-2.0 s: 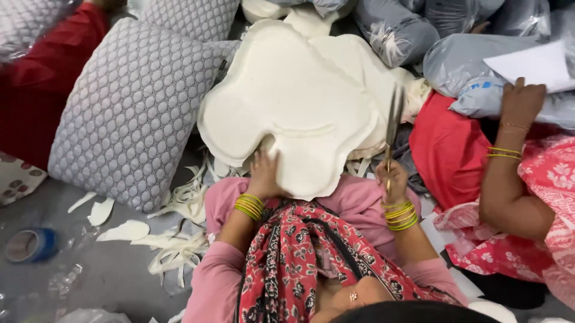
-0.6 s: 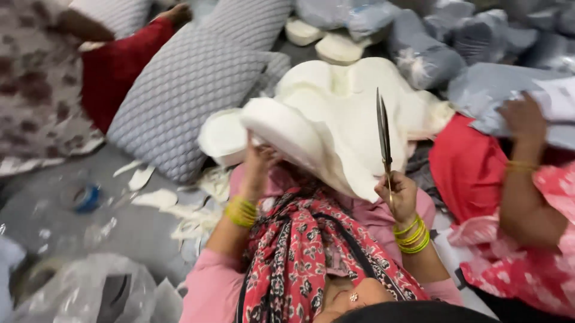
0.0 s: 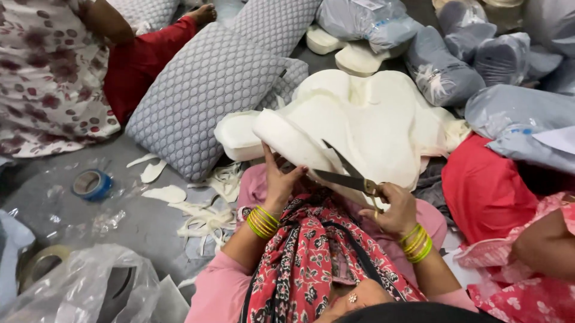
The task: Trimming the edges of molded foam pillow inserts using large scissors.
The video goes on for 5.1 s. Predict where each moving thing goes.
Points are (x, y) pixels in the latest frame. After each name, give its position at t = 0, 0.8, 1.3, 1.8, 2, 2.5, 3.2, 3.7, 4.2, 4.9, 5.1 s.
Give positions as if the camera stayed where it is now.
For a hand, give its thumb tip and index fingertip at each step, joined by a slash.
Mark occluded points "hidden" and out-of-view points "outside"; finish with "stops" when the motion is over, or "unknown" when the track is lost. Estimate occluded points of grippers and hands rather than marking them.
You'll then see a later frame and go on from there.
large brass-handled scissors: (358, 182) (358, 184) (364, 186) (363, 181) (361, 178) (372, 165) (342, 147) (347, 128) (339, 137) (407, 223) (408, 242)
white molded foam pillow insert: (305, 151) (312, 152) (311, 153) (315, 152) (314, 152) (309, 151) (300, 146) (297, 132) (298, 141) (284, 149) (280, 146)
left hand: (305, 168)/(264, 139) (319, 181)/(276, 146) (329, 185)/(281, 151) (331, 186)/(284, 153) (332, 186)/(284, 152) (309, 170)/(270, 145) (308, 181)/(273, 160) (321, 178)/(272, 131) (337, 189)/(276, 149) (325, 192)/(263, 158) (323, 188)/(261, 160)
right hand: (356, 213)/(376, 194) (362, 213)/(385, 208) (371, 215)/(390, 215) (369, 210)/(389, 211) (368, 206)/(386, 207) (366, 197)/(373, 203) (340, 181)/(359, 175) (353, 169)/(355, 168) (329, 146)/(335, 151) (414, 258)/(423, 238) (412, 277)/(426, 251)

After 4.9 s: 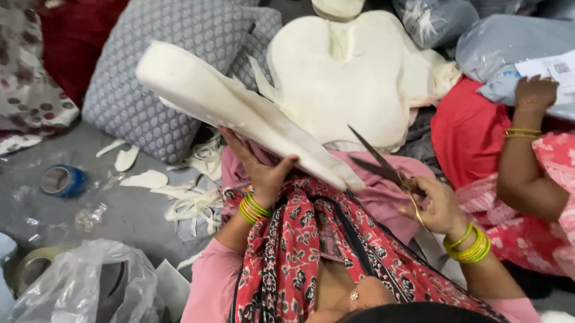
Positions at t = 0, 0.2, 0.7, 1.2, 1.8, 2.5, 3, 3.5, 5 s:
large brass-handled scissors: (390, 173) (392, 193) (368, 193) (368, 190) (367, 188) (366, 185) (356, 180) (348, 177) (322, 172)
white molded foam pillow insert: (243, 115) (238, 111) (241, 110) (246, 111) (248, 117) (248, 122) (247, 123) (242, 127) (232, 131)
left hand: (298, 157)/(221, 129) (296, 153)/(219, 131) (299, 151)/(225, 128) (307, 157)/(236, 133) (314, 164)/(244, 137) (314, 169)/(244, 144) (313, 172)/(249, 148) (313, 177)/(247, 153) (306, 186)/(241, 160)
right hand: (399, 208)/(407, 186) (398, 226)/(411, 199) (369, 218)/(385, 204) (374, 219)/(397, 212) (377, 218)/(400, 211) (382, 209)/(398, 203) (368, 210)/(380, 197) (361, 208)/(380, 198) (344, 204)/(348, 192)

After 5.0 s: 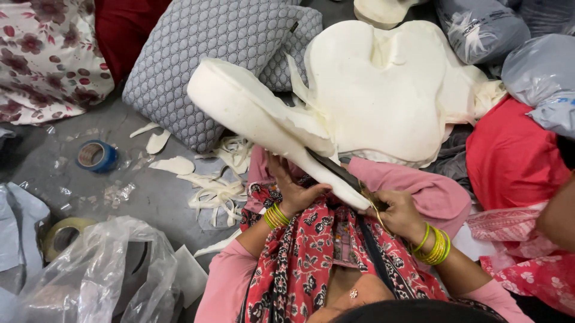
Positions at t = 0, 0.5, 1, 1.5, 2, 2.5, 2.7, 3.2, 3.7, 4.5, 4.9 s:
large brass-handled scissors: (346, 176) (369, 154) (381, 134) (430, 152) (473, 180) (456, 180) (449, 167) (517, 154) (513, 172) (513, 139) (550, 139)
white molded foam pillow insert: (265, 124) (281, 113) (334, 77) (352, 90) (337, 68) (324, 48) (331, 30) (335, 76) (349, 97) (347, 101) (359, 98)
left hand: (329, 188)/(269, 153) (341, 168)/(269, 120) (377, 169)/(351, 97) (341, 117)/(356, 104) (336, 100)/(331, 83) (340, 50)/outside (345, 4)/outside (321, 4)/outside (323, 59)/(349, 32) (335, 71)/(363, 35) (349, 70)/(374, 44)
right hand: (364, 212)/(370, 200) (373, 201)/(361, 196) (366, 181)/(364, 175) (414, 191)/(402, 194) (446, 211)/(441, 215) (425, 202)/(435, 202) (428, 197)/(437, 195) (490, 185)/(525, 179) (499, 211)/(540, 191) (514, 184)/(560, 178) (571, 183)/outside

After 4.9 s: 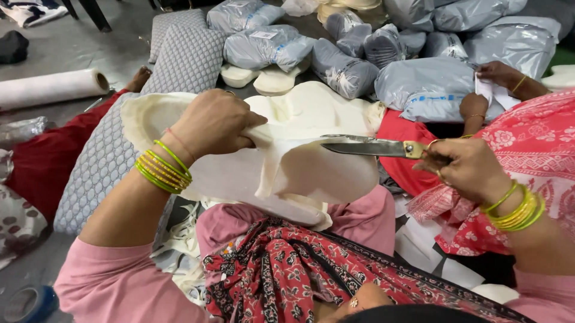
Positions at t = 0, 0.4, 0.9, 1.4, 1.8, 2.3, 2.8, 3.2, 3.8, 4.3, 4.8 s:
large brass-handled scissors: (394, 148) (387, 151) (385, 148) (374, 148) (371, 146) (364, 144) (364, 147) (363, 146) (353, 147) (352, 145) (344, 145)
left hand: (251, 141)/(261, 123) (257, 144)/(264, 131) (260, 146)/(273, 131) (264, 150)/(271, 137) (263, 152)/(276, 135) (285, 183)/(280, 128) (286, 140)/(277, 135) (284, 133)/(277, 129) (278, 130)/(275, 126) stops
right hand: (420, 169)/(430, 159) (416, 176)/(431, 155) (415, 169)/(434, 154) (409, 162)/(425, 149) (405, 159)/(418, 148) (403, 157)/(410, 150) (400, 160)/(413, 153) (401, 159)/(414, 154) (390, 158)/(398, 155) (386, 158)/(397, 155) (381, 156)/(388, 153)

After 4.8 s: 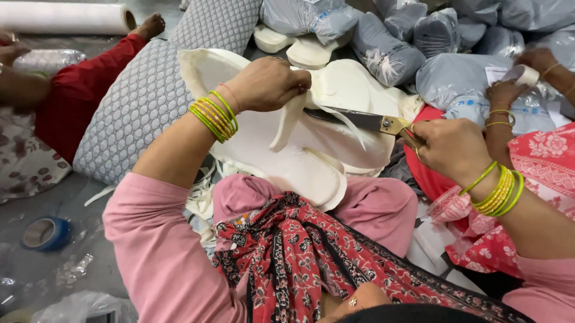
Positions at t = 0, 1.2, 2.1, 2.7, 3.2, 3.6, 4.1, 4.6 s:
large brass-handled scissors: (372, 122) (417, 137) (400, 152) (364, 136) (336, 139) (352, 172) (338, 165) (343, 165)
white molded foam pillow insert: (283, 130) (293, 128) (293, 121) (261, 130) (265, 137) (271, 133) (277, 136) (275, 136)
left hand: (302, 90)/(301, 86) (254, 129)/(231, 119) (289, 76)/(276, 65) (259, 118)/(262, 95) (304, 144)/(309, 122) (307, 133)/(309, 114) stops
right hand: (411, 140)/(419, 138) (395, 166)/(397, 171) (385, 171)/(388, 173) (351, 169)/(359, 161) (329, 172)/(333, 163) (334, 196)/(345, 186) (323, 185)/(340, 179) (335, 189)/(348, 182)

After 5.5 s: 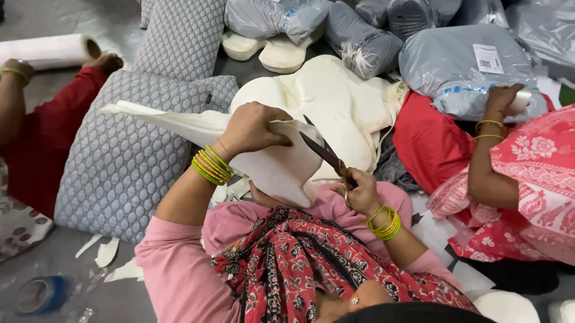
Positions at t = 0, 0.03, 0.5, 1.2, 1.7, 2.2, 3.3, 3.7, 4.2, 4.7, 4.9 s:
large brass-handled scissors: (332, 160) (333, 160) (348, 156) (364, 143) (355, 133) (354, 122) (334, 107) (323, 103) (327, 99) (311, 107) (313, 107)
white molded foam pillow insert: (252, 148) (252, 148) (252, 147) (254, 146) (251, 145) (248, 140) (247, 141) (246, 138) (250, 140) (250, 144) (251, 145)
left hand: (288, 143)/(288, 120) (288, 143)/(288, 120) (293, 146)/(294, 123) (274, 136)/(272, 114) (275, 133)/(271, 113) (251, 127)/(247, 110) (257, 126)/(253, 110) (257, 123)/(254, 106) (229, 122)/(223, 103) (233, 126)/(226, 109) (233, 128)/(227, 108)
right hand: (330, 187)/(344, 183) (331, 188)/(345, 184) (357, 183)/(367, 176) (378, 169)/(393, 162) (373, 159)/(385, 151) (377, 151)/(394, 141) (367, 123)/(381, 113) (353, 122)/(371, 104) (365, 113)/(374, 102) (340, 127)/(358, 110) (342, 122)/(355, 111)

